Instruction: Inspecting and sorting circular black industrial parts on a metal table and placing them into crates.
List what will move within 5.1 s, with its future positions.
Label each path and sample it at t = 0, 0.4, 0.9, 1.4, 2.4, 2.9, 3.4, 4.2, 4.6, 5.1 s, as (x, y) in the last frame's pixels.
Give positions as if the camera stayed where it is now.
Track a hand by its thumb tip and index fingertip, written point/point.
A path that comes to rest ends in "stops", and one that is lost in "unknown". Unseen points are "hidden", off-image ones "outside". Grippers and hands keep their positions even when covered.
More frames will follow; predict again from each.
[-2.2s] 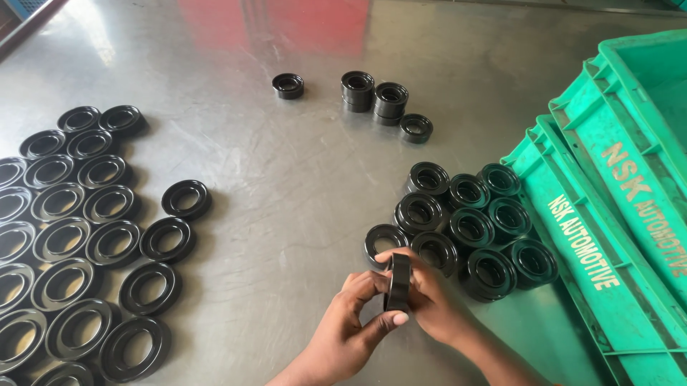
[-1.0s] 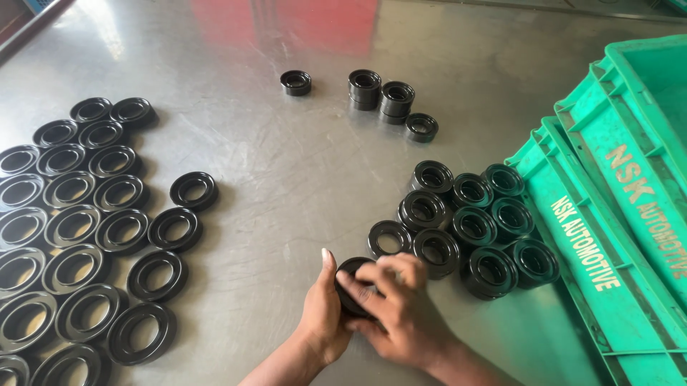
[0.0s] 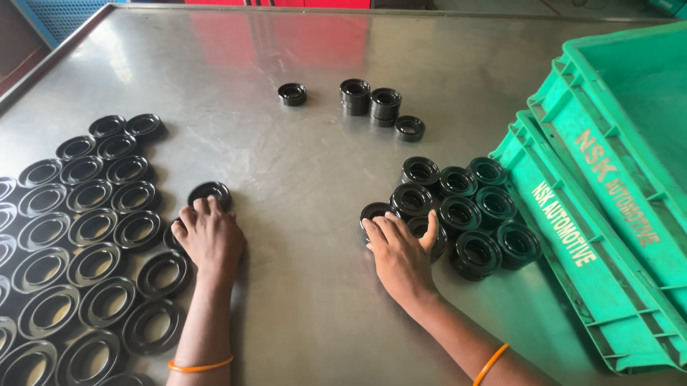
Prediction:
black ring seal: (377, 218) (362, 185) stops
black ring seal: (209, 197) (348, 218) (385, 242) (386, 245) (345, 253) (364, 260) (375, 235) (377, 228) stops
black ring seal: (178, 235) (178, 235) (178, 235) (178, 235) (178, 235) (178, 235) (190, 233) (386, 246) (385, 249) (375, 250)
left hand: (233, 217)/(215, 201) (347, 235)/(348, 233) (391, 274)/(387, 266) (392, 277)/(389, 266) (309, 232)/(359, 239) (313, 235)/(310, 237) (205, 245)/(195, 240) (395, 275)/(399, 259) (395, 279)/(391, 281) (378, 262)/(389, 258)
right hand: (371, 242)/(369, 220) (380, 242)/(375, 229) (392, 256)/(379, 233) (391, 256)/(378, 225) (363, 283)/(358, 266) (358, 294)/(361, 282) (374, 256)/(374, 250) (390, 259)/(381, 233) (385, 260)/(376, 235) (383, 252)/(377, 226)

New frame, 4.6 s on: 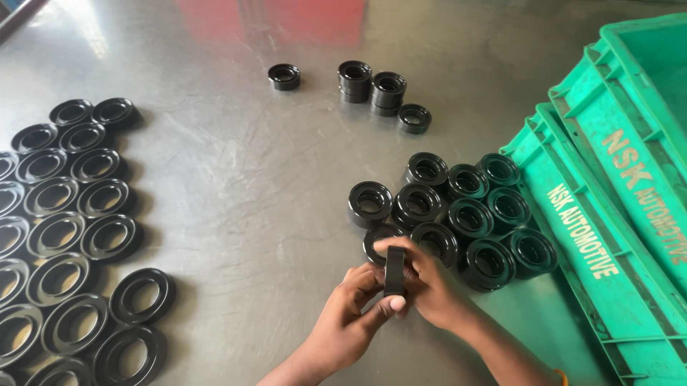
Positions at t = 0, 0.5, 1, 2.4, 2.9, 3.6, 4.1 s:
black ring seal: (395, 271) (382, 273) (352, 276) (401, 235) (394, 228) stops
black ring seal: (141, 296) (141, 296) (141, 296) hidden (398, 262) (402, 270) (389, 270)
left hand: (405, 303)/(400, 303) (386, 282)/(396, 275) (309, 247)/(363, 245) (197, 271)/(188, 267) (383, 283)/(377, 269) (402, 300)/(406, 288) (380, 277)/(393, 274)
right hand: (390, 274)/(381, 246) (390, 267)/(383, 237) (372, 312)/(365, 285) (381, 266)/(380, 239) (393, 263)/(388, 234) (396, 268)/(386, 244) (396, 271)/(385, 240)

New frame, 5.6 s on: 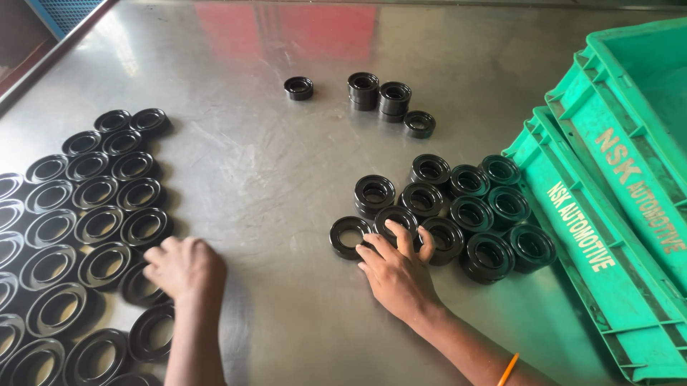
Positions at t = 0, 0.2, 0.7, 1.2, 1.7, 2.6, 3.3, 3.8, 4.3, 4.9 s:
black ring seal: (144, 283) (201, 244) (319, 216) (392, 249) (384, 255) (354, 262) (350, 237) (352, 222) stops
black ring seal: (145, 227) (145, 227) (145, 227) (145, 227) (145, 227) (145, 227) (140, 230) (228, 216) (375, 242) (368, 244)
left hand: (201, 256)/(195, 253) (248, 241)/(240, 226) (325, 229)/(323, 226) (403, 288)/(392, 271) (400, 286)/(397, 273) (315, 241)/(363, 253) (192, 222)/(147, 197) (245, 225)/(235, 222) (379, 271)/(379, 260) (375, 269)/(373, 268)
right hand: (363, 266)/(362, 251) (362, 271)/(359, 255) (382, 253)/(379, 233) (396, 262)/(385, 235) (394, 261)/(379, 228) (371, 284)/(369, 254) (347, 269)/(337, 248) (339, 249)/(335, 217) (378, 243)/(366, 238) (381, 250)/(366, 218)

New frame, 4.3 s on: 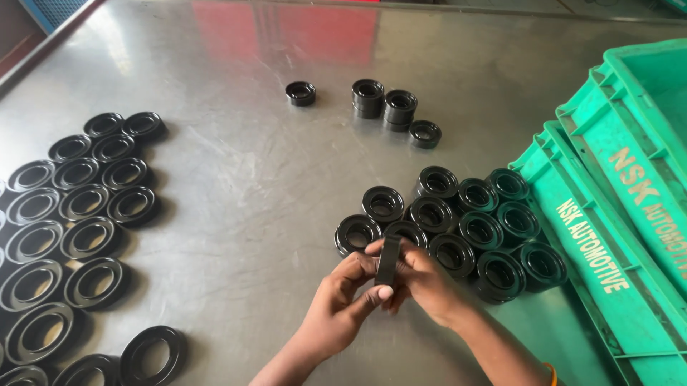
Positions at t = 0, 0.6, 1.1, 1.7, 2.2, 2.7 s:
black ring seal: (388, 263) (380, 264) (378, 266) (359, 269) (345, 288) (350, 288)
left hand: (389, 293)/(389, 280) (384, 289)/(382, 287) (379, 284)/(386, 275) (329, 252)/(361, 262) (306, 251)/(357, 258) (196, 320)/(158, 325)
right hand: (386, 260)/(372, 253) (389, 267)/(374, 233) (383, 262)/(366, 236) (368, 268)/(362, 257) (340, 322)/(335, 274) (338, 319)/(329, 298)

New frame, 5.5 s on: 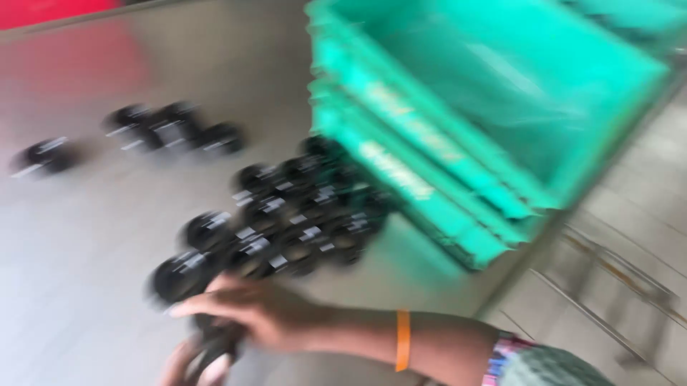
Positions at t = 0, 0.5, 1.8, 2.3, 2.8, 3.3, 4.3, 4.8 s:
black ring seal: (180, 277) (180, 277) (180, 277) (180, 277) (170, 313) (452, 61) (485, 131) (485, 131)
black ring seal: (215, 341) (215, 325) (189, 363) (207, 322) (282, 343) (527, 155) stops
left hand: outside/(220, 362) (234, 352)/(227, 341) (149, 351)/(196, 354) (160, 351)/(154, 302) (205, 302)/(199, 268) (457, 105)/(448, 69) (326, 178)/(329, 153) (267, 300)/(264, 259)
right hand: (228, 330)/(183, 314) (232, 312)/(205, 298) outside (213, 355)/(188, 327) (291, 359)/(256, 323) (521, 145)/(511, 133) (377, 272)/(371, 247) (340, 280)/(322, 240)

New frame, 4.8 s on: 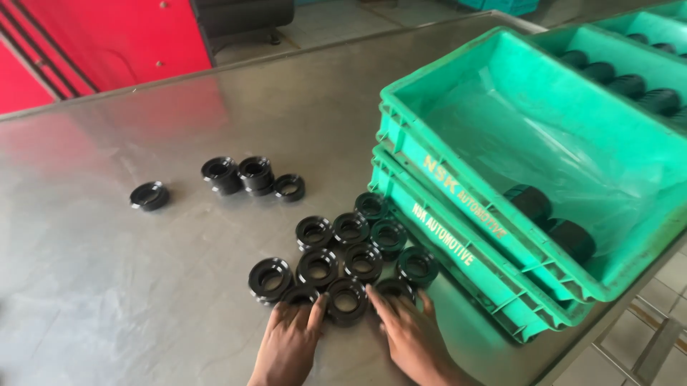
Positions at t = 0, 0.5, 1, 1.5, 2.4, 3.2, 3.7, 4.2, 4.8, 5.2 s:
black ring seal: (270, 278) (270, 278) hidden hidden (266, 289) (558, 193) (572, 197) (572, 197) (572, 197) hidden
black ring seal: (301, 301) (407, 243) (546, 203) (548, 198) (548, 198) hidden hidden hidden hidden hidden
stack of black ring seals: (393, 296) (624, 255) (592, 235) (594, 234) (594, 234) hidden hidden hidden hidden hidden
stack of black ring seals: (416, 266) (416, 266) (416, 266) (421, 276) (431, 299) (605, 224) (617, 227) (617, 227) hidden hidden
stack of black ring seals: (346, 300) (346, 300) (346, 300) (346, 300) (346, 300) hidden hidden (345, 308) (464, 183) (559, 184)
stack of black ring seals: (363, 263) (363, 263) (363, 263) (363, 263) (363, 263) hidden hidden (365, 273) (642, 246) (592, 218)
left hand: (314, 336)/(316, 298) (443, 239)/(430, 193) (568, 208)/(563, 200) (531, 204)/(543, 173) (275, 320)/(276, 286) (586, 189)/(584, 188) (481, 233)/(488, 216) (358, 337)/(363, 317) (479, 212)/(477, 161) (598, 181)/(595, 167)
right hand: (383, 328)/(370, 288) (624, 292)/(600, 233) (566, 228)/(572, 228) (591, 188)/(596, 173) (427, 317)/(422, 280) (596, 209)/(595, 211) (651, 229)/(657, 217) (377, 306)/(344, 271) (642, 278)/(637, 215) (588, 203)/(600, 211)

